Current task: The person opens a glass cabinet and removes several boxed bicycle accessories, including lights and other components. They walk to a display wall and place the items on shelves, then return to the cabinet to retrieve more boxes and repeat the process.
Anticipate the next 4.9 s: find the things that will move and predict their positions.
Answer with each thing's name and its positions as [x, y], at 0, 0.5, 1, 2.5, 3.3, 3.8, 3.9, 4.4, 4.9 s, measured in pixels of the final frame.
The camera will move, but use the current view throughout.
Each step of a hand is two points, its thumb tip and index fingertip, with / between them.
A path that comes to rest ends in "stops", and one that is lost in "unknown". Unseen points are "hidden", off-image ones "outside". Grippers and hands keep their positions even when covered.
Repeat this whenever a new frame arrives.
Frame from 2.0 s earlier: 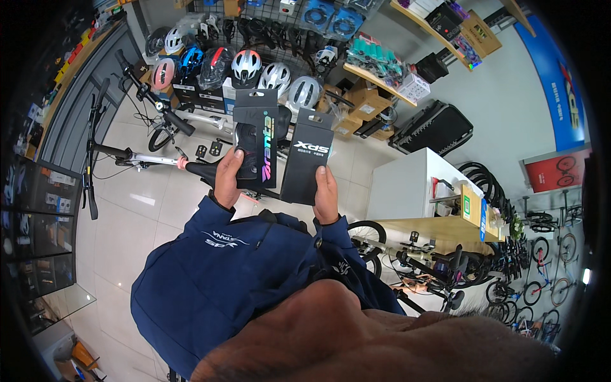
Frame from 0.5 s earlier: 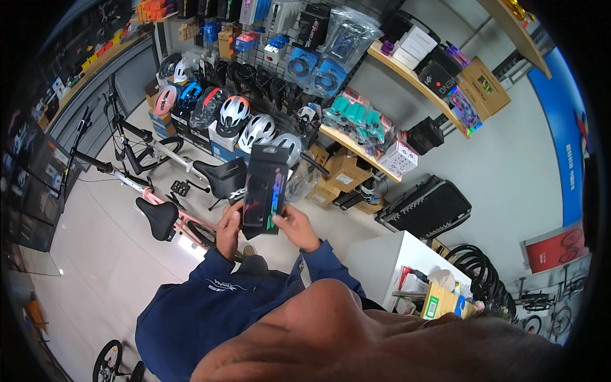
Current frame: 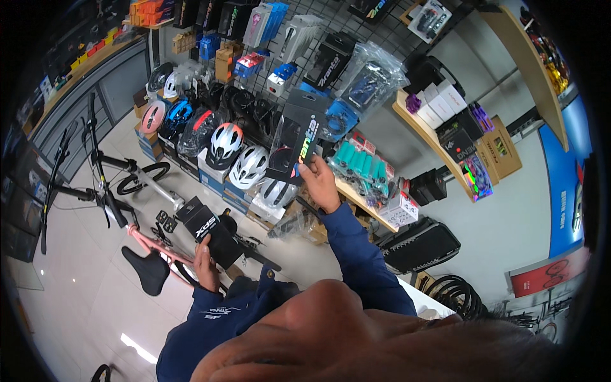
black Branta bar tape box: [297, 138] [301, 30] outside outside outside outside outside hidden hidden
black XDS box: [209, 232] [191, 212] [174, 212] [182, 217] [262, 227] [177, 277] [152, 292] [79, 315] [38, 303]
left hand: [204, 246]/[211, 237] [187, 224]/[194, 217] [173, 225]/[178, 217] [178, 231]/[183, 223] [215, 295]/[215, 284] [162, 352]/[163, 342] [149, 362]/[150, 353] [111, 370]/[111, 364] [47, 316]/[48, 311]
right hand: [301, 167]/[300, 160] [311, 58]/[313, 52] outside [253, 85]/[248, 82] [268, 247]/[264, 233] [186, 302]/[185, 282] [163, 318]/[161, 295] [88, 325]/[89, 317] [37, 297]/[42, 300]

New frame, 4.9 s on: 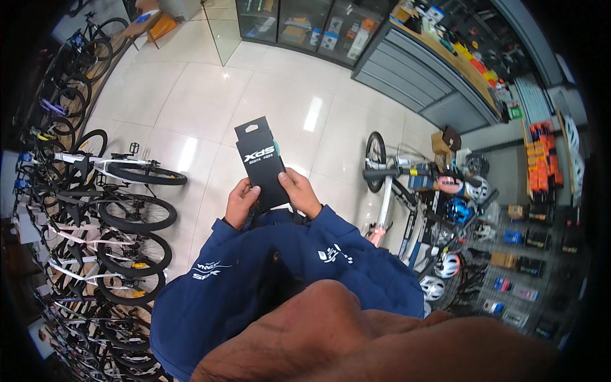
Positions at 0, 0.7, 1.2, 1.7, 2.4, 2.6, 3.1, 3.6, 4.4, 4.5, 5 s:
black XDS box: [263, 164] [253, 48] [292, 14] [297, 14] [260, 17] [262, 12] stops
black-framed glass cabinet door: [258, 19] [258, 19] [258, 19] outside [212, 3] [216, 9] stops
left hand: [255, 187]/[258, 179] [224, 65]/[225, 61] outside outside outside [208, 0]/outside [213, 10]/[207, 8] [218, 46]/[219, 47] [225, 54]/[227, 56] stops
right hand: [280, 174]/[273, 175] [256, 65]/[261, 64] [293, 25]/[297, 26] [298, 23]/[302, 24] [261, 23]/[266, 22] [263, 16]/[269, 14] [262, 19]/[271, 13] [250, 12]/[259, 7] [240, 12]/[249, 10] stops

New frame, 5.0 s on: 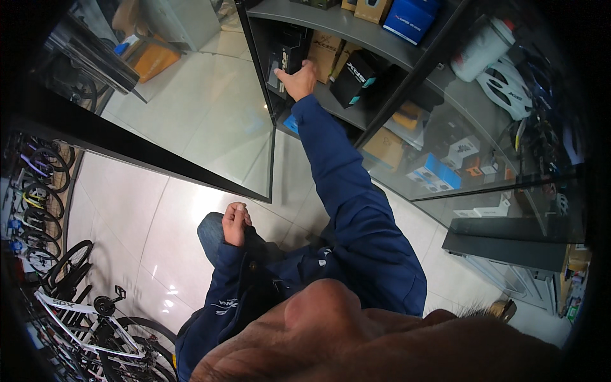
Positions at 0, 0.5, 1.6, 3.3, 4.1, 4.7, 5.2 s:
Branta box with pink tape: [284, 59] [312, 159] [364, 154] [299, 191] [290, 181] [292, 180] [295, 185]
black Branta bar tape box: [286, 42] [287, 142] [310, 151] [286, 180] [279, 175] [283, 175] [286, 181]
black Branta bar tape box: hidden [296, 53] [296, 53] [297, 52] [295, 175] [296, 176] [298, 182]
left hand: [240, 206]/[245, 206] [279, 196]/[285, 182] [295, 168]/[304, 164] [297, 204]/[290, 195] [288, 193]/[290, 191] [291, 194]/[294, 185] [293, 197]/[295, 188]
right hand: [278, 73]/[306, 63] [317, 162]/[315, 150] [380, 152]/[365, 146] [294, 66]/[312, 58] [318, 189]/[317, 174] [336, 134]/[353, 122] [349, 84]/[369, 77]

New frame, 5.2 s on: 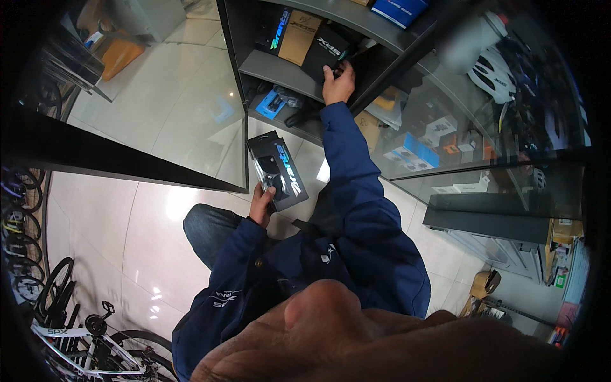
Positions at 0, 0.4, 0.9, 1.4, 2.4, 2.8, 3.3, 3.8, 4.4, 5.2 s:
black XDS box: [327, 53] [344, 51] [344, 51] hidden hidden hidden hidden hidden hidden hidden
Branta box with pink tape: [273, 175] [295, 181] hidden hidden hidden hidden hidden hidden outside outside
black Branta bar tape box: [264, 172] [279, 179] [540, 332] hidden hidden hidden hidden hidden outside outside
black Branta bar tape box: [279, 172] [311, 178] hidden hidden hidden hidden hidden hidden hidden hidden
left hand: [271, 187]/[272, 177] [287, 216]/[279, 182] unknown
right hand: [324, 66]/[345, 59] [350, 145]/[337, 144] outside/[495, 338] unknown

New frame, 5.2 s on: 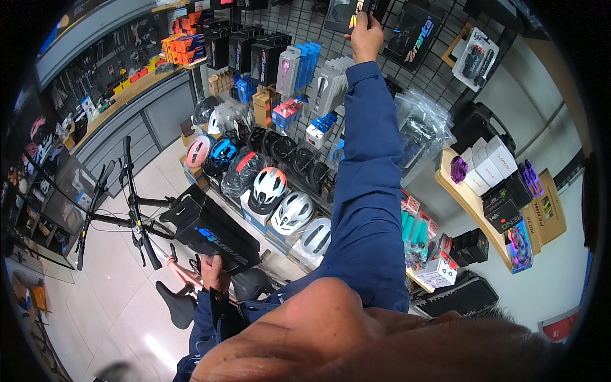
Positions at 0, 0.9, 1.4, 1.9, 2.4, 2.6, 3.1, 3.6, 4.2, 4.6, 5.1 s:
Branta box with pink tape: [212, 239] [214, 235] [251, 146] [352, 29] [349, 28] [352, 28] [356, 33] hidden hidden hidden hidden
black Branta bar tape box: [215, 218] [221, 215] [205, 231] [204, 233] [209, 233] [210, 234] [224, 225] [258, 212] [301, 153] [337, 39] [345, 10]
black Branta bar tape box: [349, 13] [364, 32] [364, 32] hidden hidden hidden hidden hidden hidden hidden hidden
left hand: [217, 259]/[210, 238] [216, 257]/[211, 237] [205, 247]/[207, 234] [205, 250]/[204, 238] [210, 248]/[208, 236] [211, 249]/[209, 240] [227, 246]/[224, 232] [242, 248]/[238, 236] [226, 263]/[233, 260] [213, 267]/[220, 263] [208, 275]/[216, 272]
right hand: [362, 13]/[358, 14] [261, 160]/[250, 156] [268, 174]/[272, 166] [362, 15]/[373, 11] [359, 20]/[370, 25] [353, 27]/[366, 34] [259, 231]/[251, 215] [276, 238]/[273, 230] [305, 184]/[306, 173] [340, 57]/[346, 52] [348, 18]/[355, 18]

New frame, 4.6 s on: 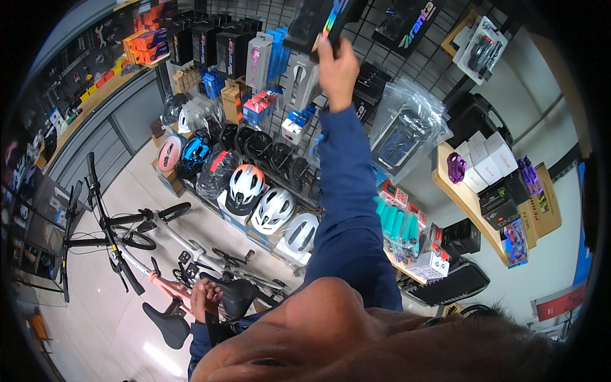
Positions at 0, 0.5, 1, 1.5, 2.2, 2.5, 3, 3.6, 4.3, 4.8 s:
black Branta bar tape box: [318, 21] outside outside outside outside outside outside hidden hidden hidden
left hand: [197, 286]/[204, 280] [193, 293]/[201, 289] [194, 295]/[202, 291] [193, 294]/[202, 291] [187, 313]/[194, 308] [170, 348]/[176, 346] outside [101, 361]/[106, 370] [54, 322]/[57, 328] [48, 294]/[50, 296]
right hand: [322, 41]/[328, 36] outside [337, 1]/[344, 7] [321, 11]/[341, 6] [271, 58]/[271, 42] [204, 279]/[200, 265] [151, 369]/[148, 364] [94, 342]/[92, 336] [58, 278]/[59, 274] [47, 250]/[48, 244]

